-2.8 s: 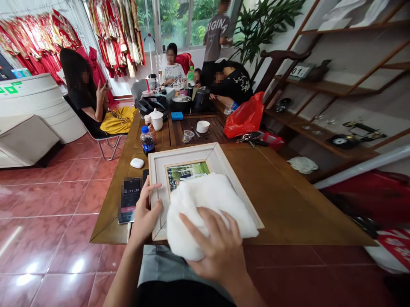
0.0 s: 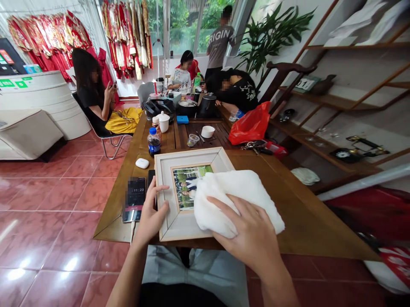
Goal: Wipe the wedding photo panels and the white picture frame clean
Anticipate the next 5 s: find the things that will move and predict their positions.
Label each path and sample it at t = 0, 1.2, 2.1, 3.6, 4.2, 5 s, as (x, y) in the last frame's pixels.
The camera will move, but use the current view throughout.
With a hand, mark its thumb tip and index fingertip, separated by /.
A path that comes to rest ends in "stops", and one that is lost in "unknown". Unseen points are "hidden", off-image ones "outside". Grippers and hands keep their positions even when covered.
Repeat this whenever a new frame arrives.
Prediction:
white folded cloth: (236, 202) (204, 197) (202, 186) (215, 190) (224, 190) (223, 190)
right hand: (216, 221)/(209, 198) (187, 221)/(178, 196) (196, 213)/(181, 191) (217, 218)/(195, 196) (224, 218)/(200, 197) (217, 217)/(201, 197)

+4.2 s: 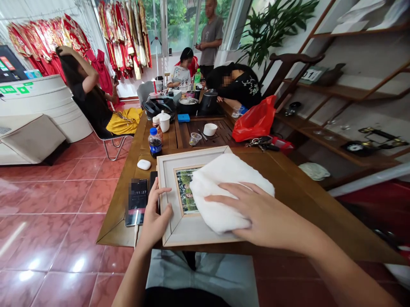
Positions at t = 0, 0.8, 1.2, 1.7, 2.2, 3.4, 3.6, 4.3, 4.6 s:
white folded cloth: (229, 191) (229, 191) (227, 190) (223, 187) (207, 195) (207, 191) (211, 188) (203, 170) (184, 164)
right hand: (231, 220)/(205, 198) (223, 219)/(206, 199) (214, 215)/(200, 195) (207, 210)/(197, 189) (205, 223)/(185, 204) (205, 219)/(186, 197) (204, 212)/(190, 190) (197, 192)/(185, 169) (180, 187)/(165, 168)

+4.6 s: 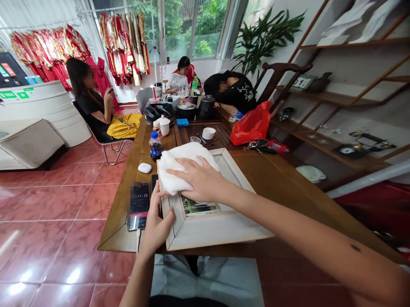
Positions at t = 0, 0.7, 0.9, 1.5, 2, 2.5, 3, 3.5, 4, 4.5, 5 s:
white folded cloth: (186, 167) (220, 163) (230, 174) (226, 215) (198, 199) (191, 177) (207, 204) (206, 173) (218, 202) (221, 174) (240, 194)
right hand: (182, 190)/(167, 171) (223, 184)/(210, 168) (234, 199)/(217, 182) (231, 256)/(201, 222) (196, 233)/(177, 208) (185, 203)/(171, 183) (210, 240)/(187, 214) (199, 199)/(185, 181) (223, 233)/(199, 210) (214, 200)/(200, 182) (231, 217)/(215, 196)

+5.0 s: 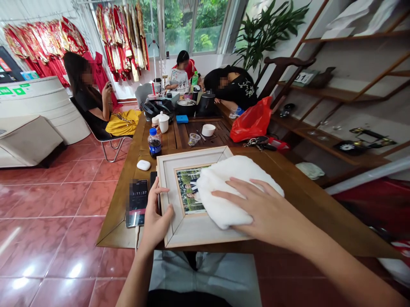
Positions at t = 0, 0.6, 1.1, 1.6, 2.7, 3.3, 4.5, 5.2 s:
white folded cloth: (238, 190) (236, 177) (247, 212) (211, 225) (227, 225) (221, 217) (215, 202) (207, 198)
right hand: (229, 213)/(213, 193) (228, 199)/(219, 180) (235, 244)/(219, 215) (197, 261)/(183, 226) (212, 260)/(202, 224) (203, 251)/(191, 217) (204, 229)/(189, 202) (201, 227)/(182, 201)

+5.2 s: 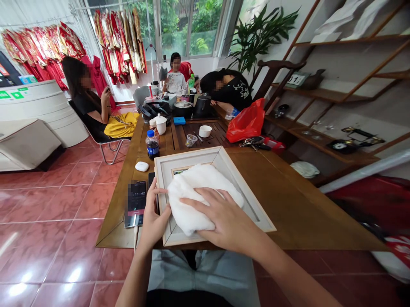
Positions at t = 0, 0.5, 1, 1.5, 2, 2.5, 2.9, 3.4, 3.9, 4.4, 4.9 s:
white folded cloth: (203, 197) (211, 186) (215, 173) (197, 182) (198, 173) (192, 166) (221, 162) (240, 198) (202, 209) (194, 188) (194, 171)
right hand: (198, 225)/(180, 200) (198, 213)/(185, 190) (202, 193)/(193, 175) (192, 206)/(178, 185) (183, 196)/(175, 175) (184, 186)/(174, 168) (215, 177)/(206, 162) (244, 220)/(224, 201) (195, 245)/(177, 213) (184, 214)/(172, 191) (184, 190)/(174, 171)

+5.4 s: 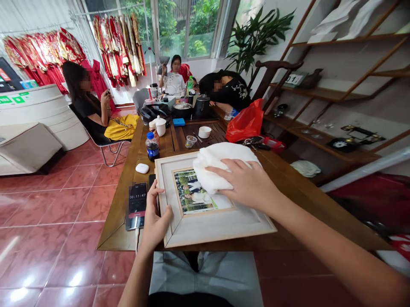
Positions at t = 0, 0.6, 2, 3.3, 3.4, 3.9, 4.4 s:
white folded cloth: (226, 167) (241, 202) (214, 187) (212, 173) (197, 176) (213, 167) (191, 171)
right hand: (217, 185)/(208, 168) (235, 227)/(213, 205) (205, 208)/(192, 189) (196, 195)/(188, 174) (186, 199)/(177, 177) (195, 184)/(192, 165) (179, 191)/(172, 171)

